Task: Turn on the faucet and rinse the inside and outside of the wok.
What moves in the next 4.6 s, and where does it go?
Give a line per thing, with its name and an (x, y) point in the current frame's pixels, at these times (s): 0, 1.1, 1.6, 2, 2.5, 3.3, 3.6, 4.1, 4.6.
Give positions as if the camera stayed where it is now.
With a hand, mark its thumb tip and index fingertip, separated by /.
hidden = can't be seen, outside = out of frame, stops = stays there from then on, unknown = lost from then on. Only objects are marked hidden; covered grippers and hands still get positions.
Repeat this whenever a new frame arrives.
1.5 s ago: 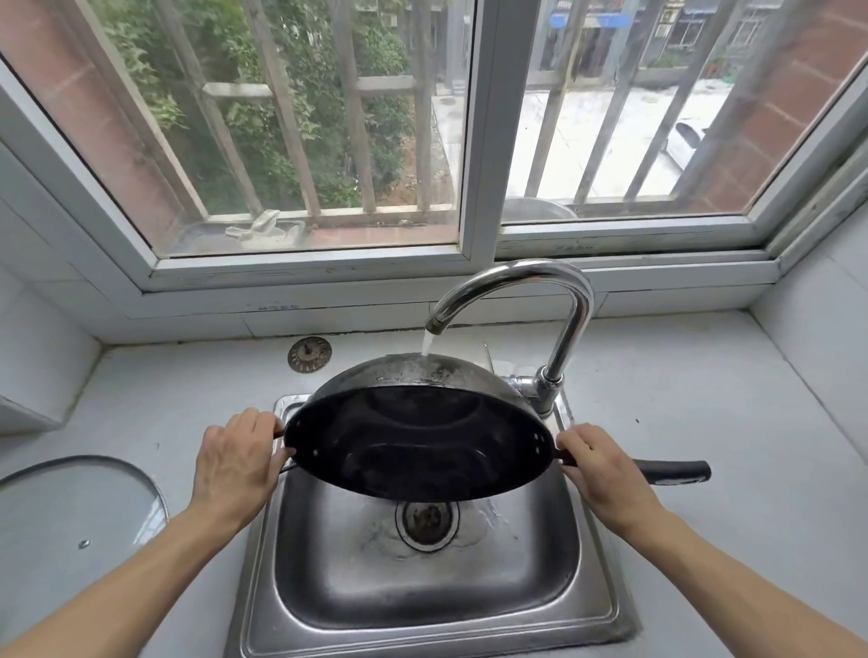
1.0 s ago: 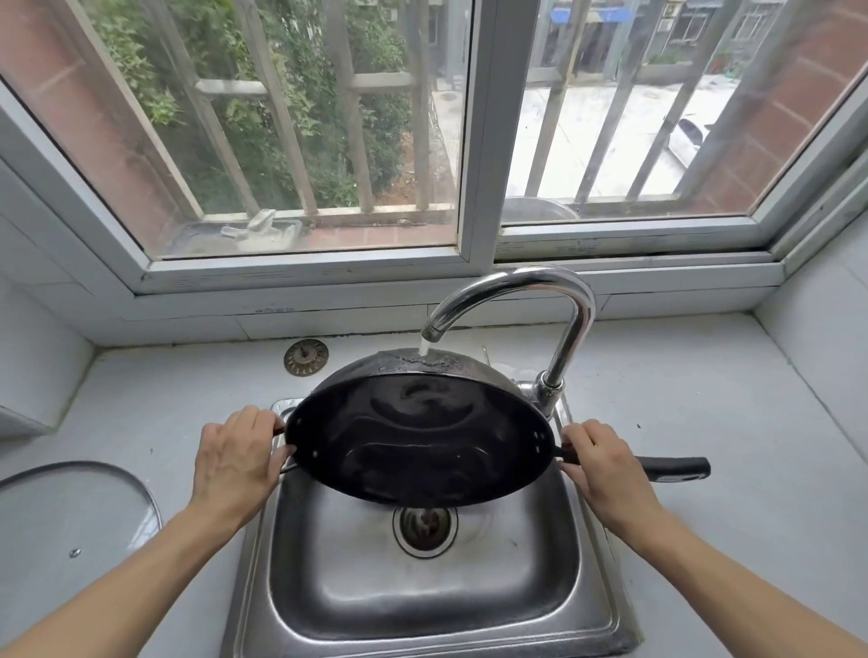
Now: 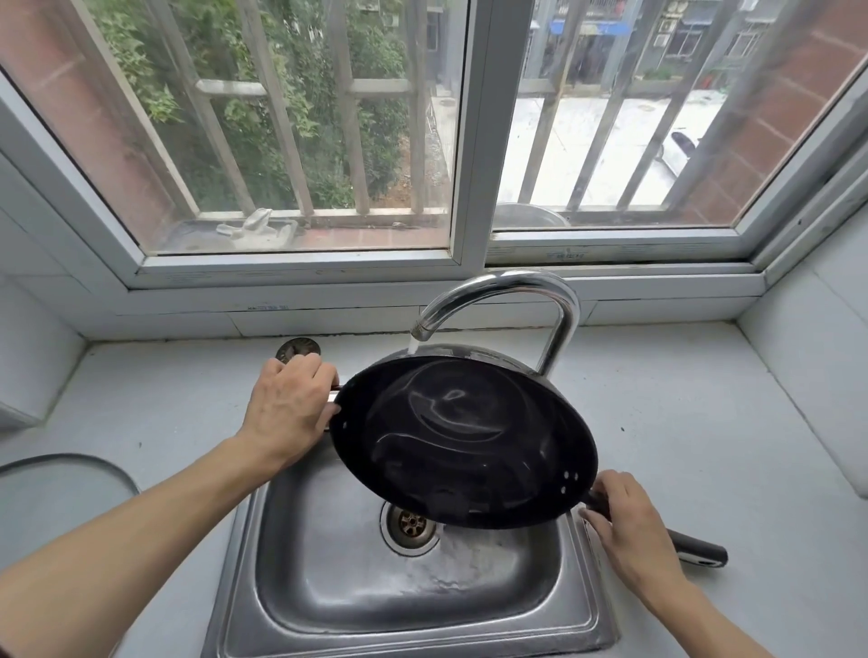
black wok with long handle: (462, 437) (362, 435) (351, 437) (369, 462) (381, 498) (376, 631) (381, 634) (369, 584) (364, 515)
left hand: (326, 418)/(323, 396) (226, 493)/(211, 479) (215, 501)/(201, 487) (222, 526)/(209, 506) (226, 541)/(205, 547) outside/(236, 546) outside/(232, 577) (193, 620)/(224, 508) (205, 564)/(204, 468)
right hand: (582, 516)/(595, 504) (514, 439)/(519, 415) (506, 434)/(511, 410) (529, 486)/(527, 464) (543, 532)/(549, 522) (578, 587)/(571, 581) (581, 580)/(577, 573) (571, 547)/(555, 535) (563, 517)/(552, 499)

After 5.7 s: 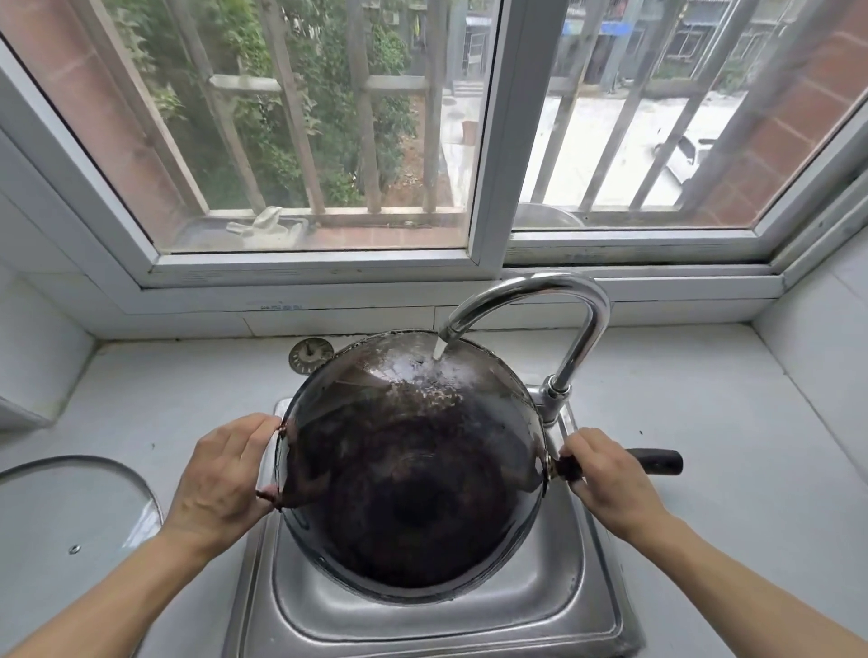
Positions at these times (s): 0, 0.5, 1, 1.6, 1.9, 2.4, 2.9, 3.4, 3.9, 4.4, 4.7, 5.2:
black wok with long handle: (412, 465) (397, 462) (378, 462) (438, 464) (466, 464) (475, 468) (467, 476) (500, 483) (455, 489) (421, 547) (412, 479) (406, 495)
left hand: (269, 493)/(275, 425) (264, 497)/(261, 428) (246, 513)/(235, 438) (290, 489)/(302, 410) (323, 479)/(337, 402) (332, 475)/(349, 401) (323, 492)/(338, 412) (348, 481)/(372, 406) (310, 510)/(325, 420) (259, 571)/(271, 495) (243, 555)/(213, 554) (229, 497)/(217, 524)
right hand: (588, 489)/(570, 462) (577, 480)/(553, 453) (563, 461)/(535, 434) (612, 500)/(599, 476) (638, 520)/(627, 492) (643, 529)/(636, 503) (634, 526)/(627, 500) (676, 563)/(673, 535) (637, 543)/(624, 510) (611, 524)/(592, 498) (605, 516)/(587, 490) (586, 521)/(569, 491)

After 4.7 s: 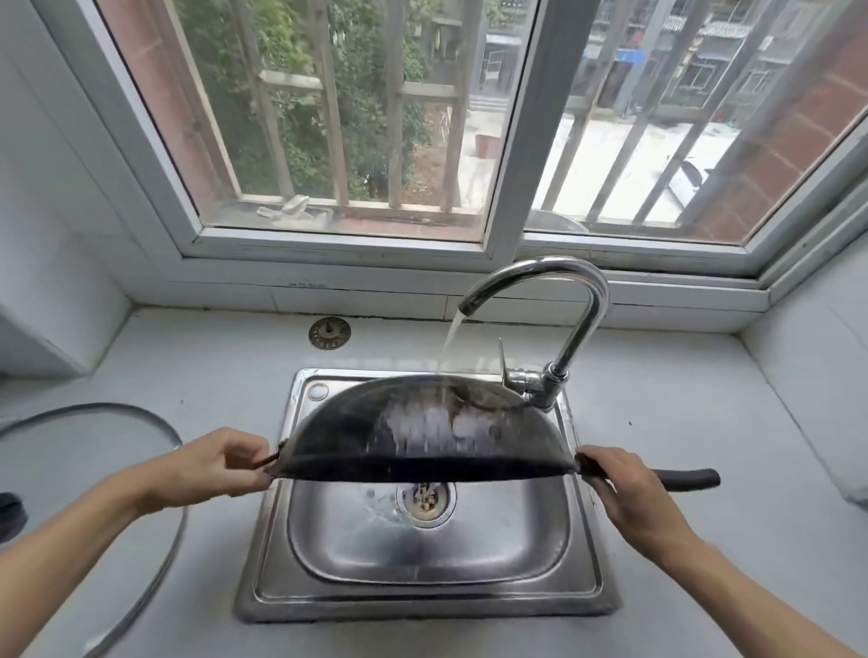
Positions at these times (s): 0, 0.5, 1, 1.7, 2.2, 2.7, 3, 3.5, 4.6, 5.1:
black wok with long handle: (423, 437) (415, 453) (411, 445) (403, 487) (406, 486) (407, 486) (408, 486) (410, 482) (408, 487) (412, 490)
chrome faucet lever: (505, 365) (505, 365) (505, 365) (505, 365) (505, 365) (505, 365) (502, 355) (510, 347) (509, 359) (509, 359)
left hand: (273, 487)/(247, 483) (257, 443)/(246, 465) (256, 411)/(258, 423) (261, 435)/(255, 432) (264, 423)/(260, 423) (263, 434)/(260, 420) (260, 440)/(261, 421) (262, 439)/(260, 422) (226, 521)/(288, 445) (231, 494)/(283, 449)
right hand: (592, 486)/(578, 461) (575, 489)/(562, 461) (579, 469)/(564, 446) (561, 484)/(547, 459) (542, 481)/(535, 448) (487, 393)/(493, 358) (485, 393)/(497, 357) (485, 378)/(504, 355) (554, 511)/(528, 449) (572, 490)/(535, 445)

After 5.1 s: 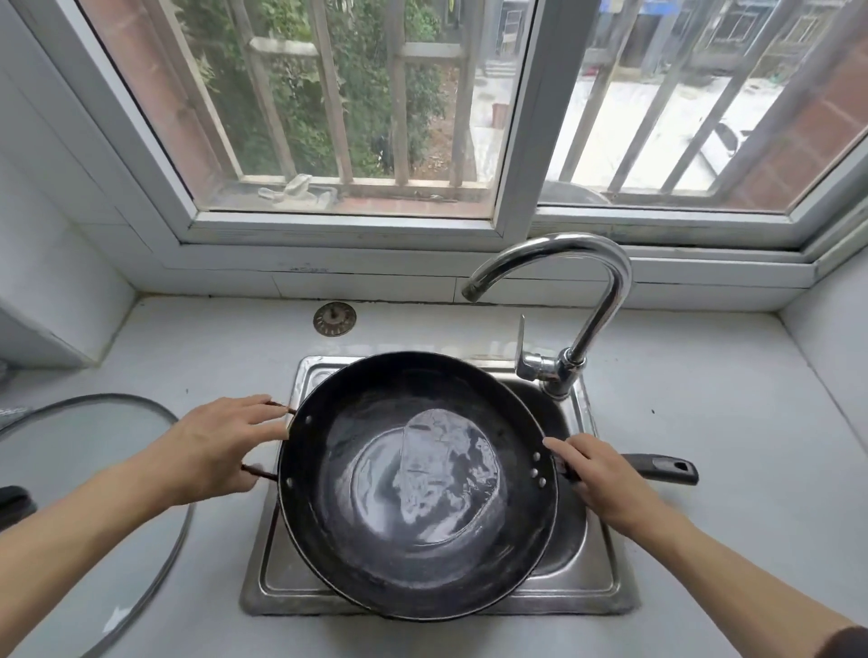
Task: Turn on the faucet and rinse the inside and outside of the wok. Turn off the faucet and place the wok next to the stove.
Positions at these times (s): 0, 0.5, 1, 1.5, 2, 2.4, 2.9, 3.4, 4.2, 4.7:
black wok with long handle: (418, 484) (434, 502) (426, 515) (420, 494) (418, 503) (420, 508) (432, 520) (455, 548) outside hidden
left hand: (232, 488)/(282, 443) (254, 462)/(251, 444) (239, 472)/(246, 459) (219, 477)/(227, 459) (216, 492)/(219, 469) (219, 476)/(210, 470) (208, 491)/(208, 485) (182, 538)/(232, 494) (430, 593)/(468, 591) outside
right hand: (588, 483)/(549, 436) (610, 477)/(588, 453) (614, 482)/(587, 451) (608, 473)/(585, 438) (606, 469)/(583, 437) (609, 462)/(591, 440) (633, 474)/(616, 458) (670, 508)/(656, 485) outside unknown

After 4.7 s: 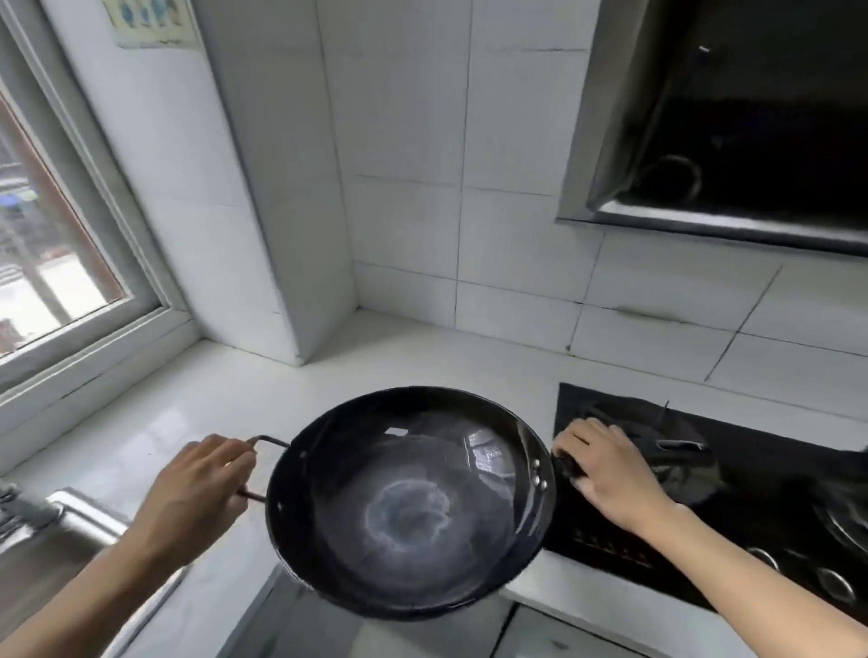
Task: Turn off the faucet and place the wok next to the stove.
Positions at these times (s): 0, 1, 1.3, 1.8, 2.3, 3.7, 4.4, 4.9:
black wok with long handle: (410, 501) (457, 420) (459, 415) (470, 408) (471, 408) (497, 399) (482, 380) (473, 386)
left hand: (230, 498)/(237, 489) (342, 387)/(359, 378) (351, 382)/(368, 376) (382, 370)/(391, 369) (383, 371)/(399, 367) (450, 474)/(458, 443) (425, 441)/(442, 413) (420, 449)/(434, 421)
right hand: (580, 488)/(560, 460) (584, 469)/(571, 435) (575, 464)/(565, 431) (576, 461)/(571, 431) (567, 467)/(570, 444) (479, 532)/(494, 498) (446, 483)/(473, 453) (442, 501)/(471, 467)

